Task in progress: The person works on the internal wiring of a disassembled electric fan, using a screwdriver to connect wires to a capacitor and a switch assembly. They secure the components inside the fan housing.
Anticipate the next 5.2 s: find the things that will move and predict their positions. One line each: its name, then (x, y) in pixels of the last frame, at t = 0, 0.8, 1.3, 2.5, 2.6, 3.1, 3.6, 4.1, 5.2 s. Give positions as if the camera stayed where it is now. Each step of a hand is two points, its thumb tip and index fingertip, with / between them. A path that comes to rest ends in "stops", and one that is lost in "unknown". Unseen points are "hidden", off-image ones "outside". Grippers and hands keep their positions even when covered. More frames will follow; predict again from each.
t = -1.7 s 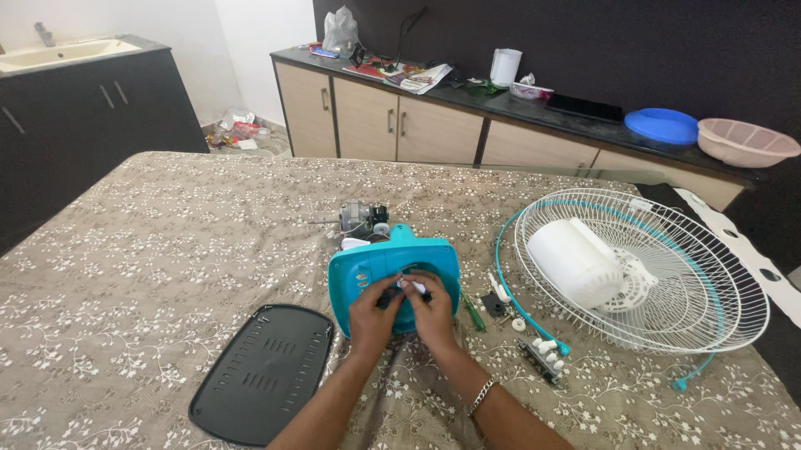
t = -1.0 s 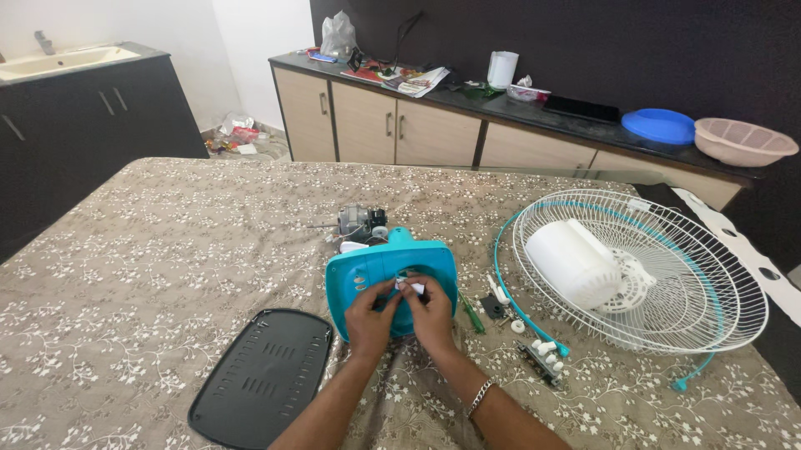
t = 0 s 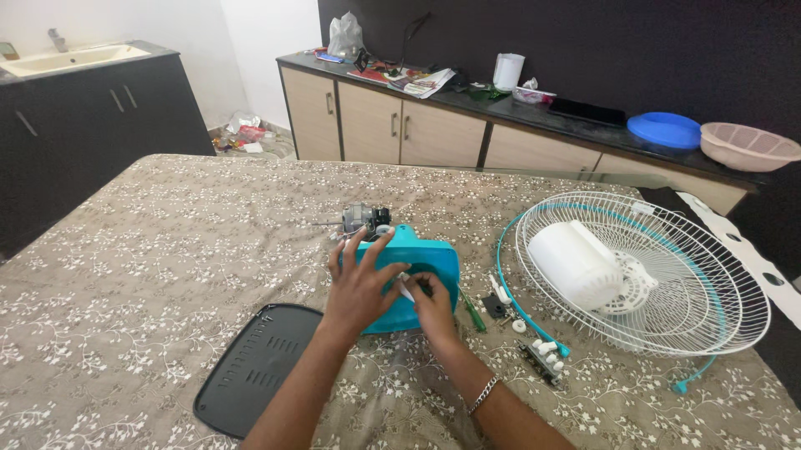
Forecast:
green-handled screwdriver: (473, 314) (473, 314) (474, 310) (424, 296) (420, 302) (417, 303) (415, 291) (409, 290) (411, 299)
right hand: (411, 280)/(409, 281) (415, 293)/(425, 287) (467, 313)/(482, 302) (412, 296)/(423, 288) (408, 309)/(419, 298) (407, 309)/(418, 299) (416, 304)/(406, 293) (412, 307)/(400, 298) (400, 316)/(390, 309)

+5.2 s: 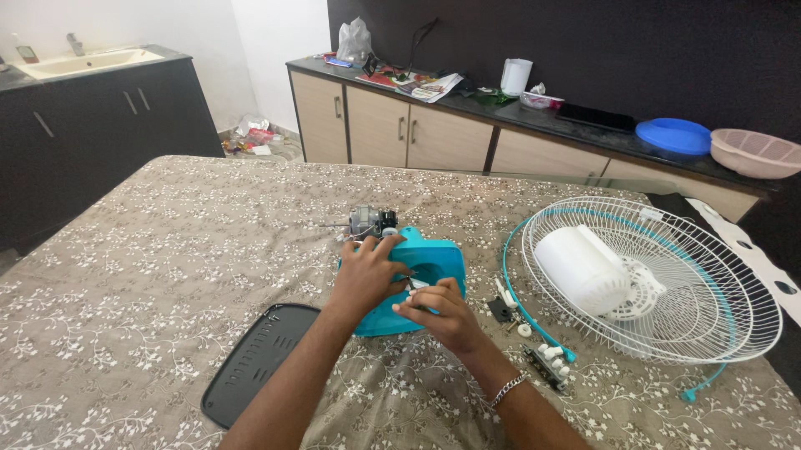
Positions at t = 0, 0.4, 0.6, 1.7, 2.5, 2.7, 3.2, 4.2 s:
right hand: (406, 315)/(397, 307) (410, 311)/(400, 306) (405, 316)/(399, 308) (413, 311)/(404, 304) (412, 315)/(401, 309) (411, 312)/(401, 306) (416, 309)/(406, 306) (421, 307)/(417, 305)

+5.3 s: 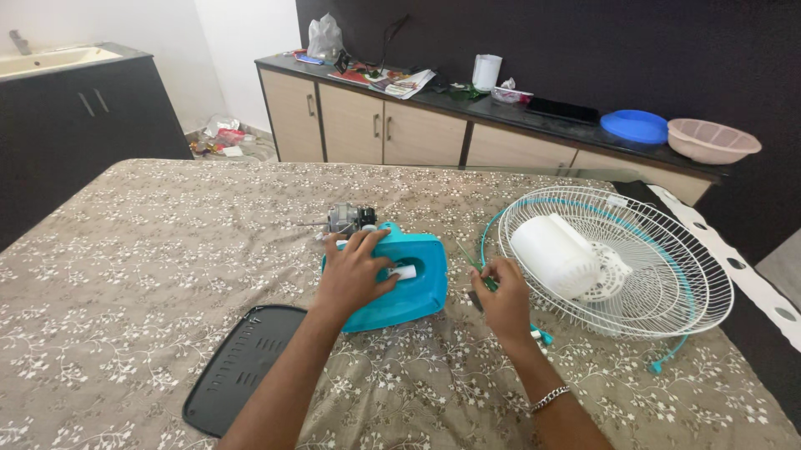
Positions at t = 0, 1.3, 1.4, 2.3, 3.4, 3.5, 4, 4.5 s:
green-handled screwdriver: (486, 278) (479, 310) stops
switch assembly with white buttons: hidden (466, 294) (444, 292) (396, 288) (404, 290) (402, 290) (408, 296) (405, 304)
left hand: (395, 278)/(389, 268) (417, 316)/(420, 299) (406, 303)/(410, 284) (371, 290)/(373, 276) (375, 293)/(378, 280) (377, 290)/(379, 277) (399, 312)/(393, 282) (406, 324)/(402, 296)
right hand: (474, 273)/(488, 276) (468, 291)/(466, 275) (452, 285)/(446, 273) (431, 290)/(424, 276) (425, 294)/(428, 285) (425, 295)/(429, 281) (417, 305)/(418, 281) (425, 307)/(428, 276)

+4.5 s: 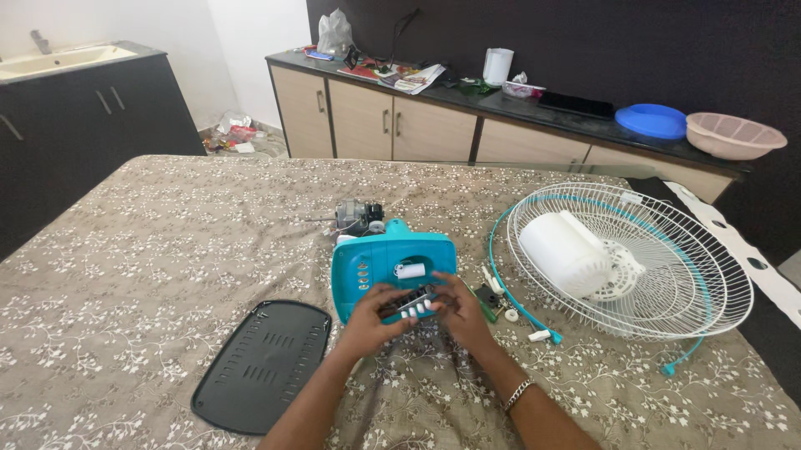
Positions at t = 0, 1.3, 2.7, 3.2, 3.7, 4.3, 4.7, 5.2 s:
green-handled screwdriver: (486, 310) (479, 302) (447, 313) (443, 311) (434, 305) (432, 313) (432, 306) (417, 304)
switch assembly with white buttons: (411, 304) (388, 293) (387, 290) (392, 294) (385, 290) (391, 296) stops
left hand: (412, 324)/(408, 295) (372, 283)/(394, 272) (384, 288)/(385, 272) (388, 289)/(392, 273) (384, 289)/(382, 274) (392, 292)/(390, 277) (395, 295)/(393, 277) (396, 296)/(395, 280)
right hand: (431, 306)/(435, 275) (470, 297)/(474, 290) (430, 303)/(420, 306) (428, 307)/(418, 302) (418, 311)/(419, 303) (414, 315)/(421, 305) (414, 310)/(420, 303) (405, 325)/(415, 304)

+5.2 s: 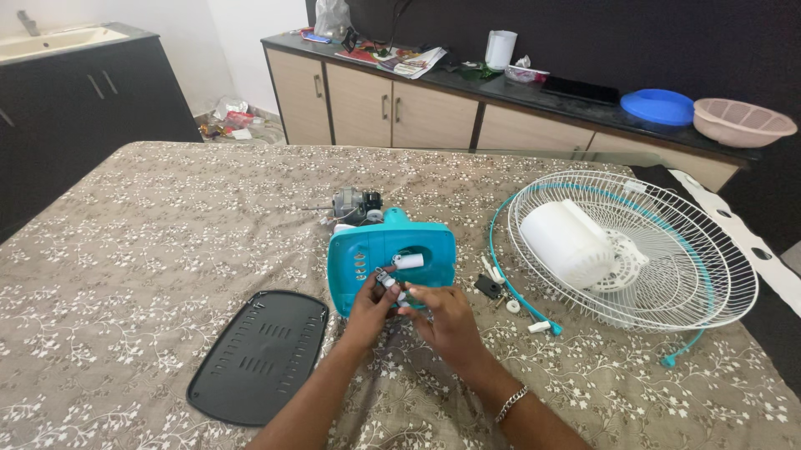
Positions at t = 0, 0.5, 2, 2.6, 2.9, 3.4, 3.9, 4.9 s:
green-handled screwdriver: (417, 295) (416, 314) (422, 305) (421, 312) (414, 307) (419, 304) (424, 317) (424, 305)
right hand: (405, 316)/(415, 294) (406, 323)/(406, 306) (407, 320)/(399, 303) (411, 314)/(409, 297) (408, 315)/(404, 297) (412, 311)/(412, 290) (413, 315)/(408, 297) (416, 309)/(417, 291)

